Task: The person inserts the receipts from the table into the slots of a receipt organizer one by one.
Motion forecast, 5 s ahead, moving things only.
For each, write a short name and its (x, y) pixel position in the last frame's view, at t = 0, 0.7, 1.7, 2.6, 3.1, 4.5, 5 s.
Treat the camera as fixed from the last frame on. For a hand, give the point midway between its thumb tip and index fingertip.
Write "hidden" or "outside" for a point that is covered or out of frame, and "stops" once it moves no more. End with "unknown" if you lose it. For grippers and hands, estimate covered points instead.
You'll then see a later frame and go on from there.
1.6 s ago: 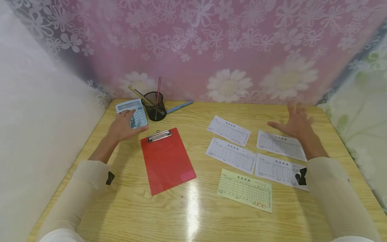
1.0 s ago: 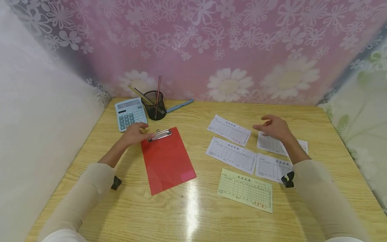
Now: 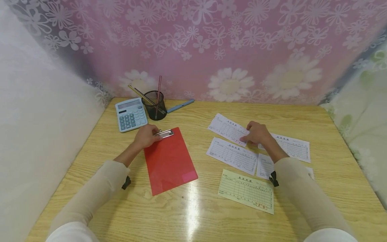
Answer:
red clipboard: (171, 161) (171, 161) (171, 161) (175, 162) (175, 162) (178, 162) (178, 162)
small white receipt: (230, 130) (229, 130) (233, 125) (236, 118) (226, 114) (172, 150) (170, 148)
right hand: (247, 135) (247, 134) (250, 131) (252, 118) (244, 114) (192, 145) (190, 143)

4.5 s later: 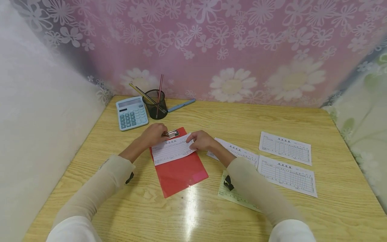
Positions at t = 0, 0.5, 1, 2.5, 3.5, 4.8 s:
right hand: (193, 145) (191, 143) (190, 140) (215, 134) (293, 141) (305, 148)

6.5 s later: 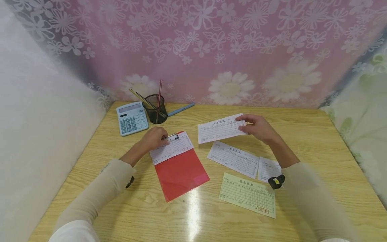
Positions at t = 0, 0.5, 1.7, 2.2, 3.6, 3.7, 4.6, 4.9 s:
white receipt: (223, 128) (192, 145) (170, 153) (169, 150) stops
right hand: (241, 124) (209, 136) (192, 144) (190, 143) (201, 140) (206, 139) (249, 155) (250, 158)

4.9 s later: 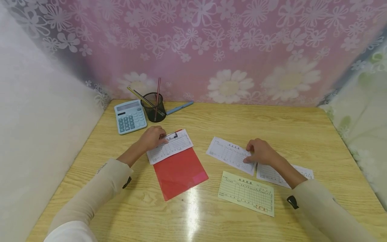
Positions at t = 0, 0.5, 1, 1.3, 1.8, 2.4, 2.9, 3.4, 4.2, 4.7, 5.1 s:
white receipt: (231, 155) (232, 151) (234, 145) (233, 140) (235, 137) (231, 131) (217, 121) (197, 127) (178, 150) (168, 154) (168, 152)
right hand: (249, 156) (248, 146) (251, 137) (252, 137) (251, 135) (243, 126) (224, 118) (208, 121) (198, 144) (191, 144) (190, 143)

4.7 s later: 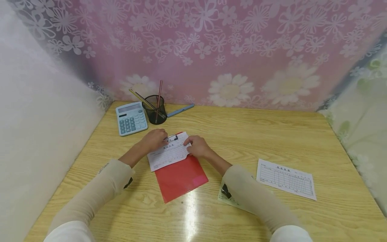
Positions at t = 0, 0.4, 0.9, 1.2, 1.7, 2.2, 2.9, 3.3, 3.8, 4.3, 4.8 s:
white receipt: (286, 179) (286, 179) (286, 179) (286, 179) (286, 179) (286, 179) (286, 179) (286, 179) (286, 179) (286, 179) (296, 176)
right hand: (191, 147) (190, 145) (189, 143) (190, 144) (189, 142) (187, 141) (202, 138) (237, 139) (285, 154) (305, 174) (306, 176)

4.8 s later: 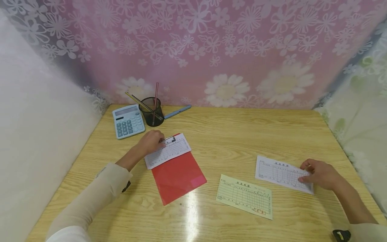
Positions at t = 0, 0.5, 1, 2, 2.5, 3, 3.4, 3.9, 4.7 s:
white receipt: (284, 174) (285, 166) (285, 156) (232, 136) (195, 145) (177, 155) (170, 155) (167, 155) (165, 152)
right hand: (303, 174) (304, 165) (303, 158) (252, 134) (214, 140) (197, 148) (191, 149) (188, 149) (187, 147)

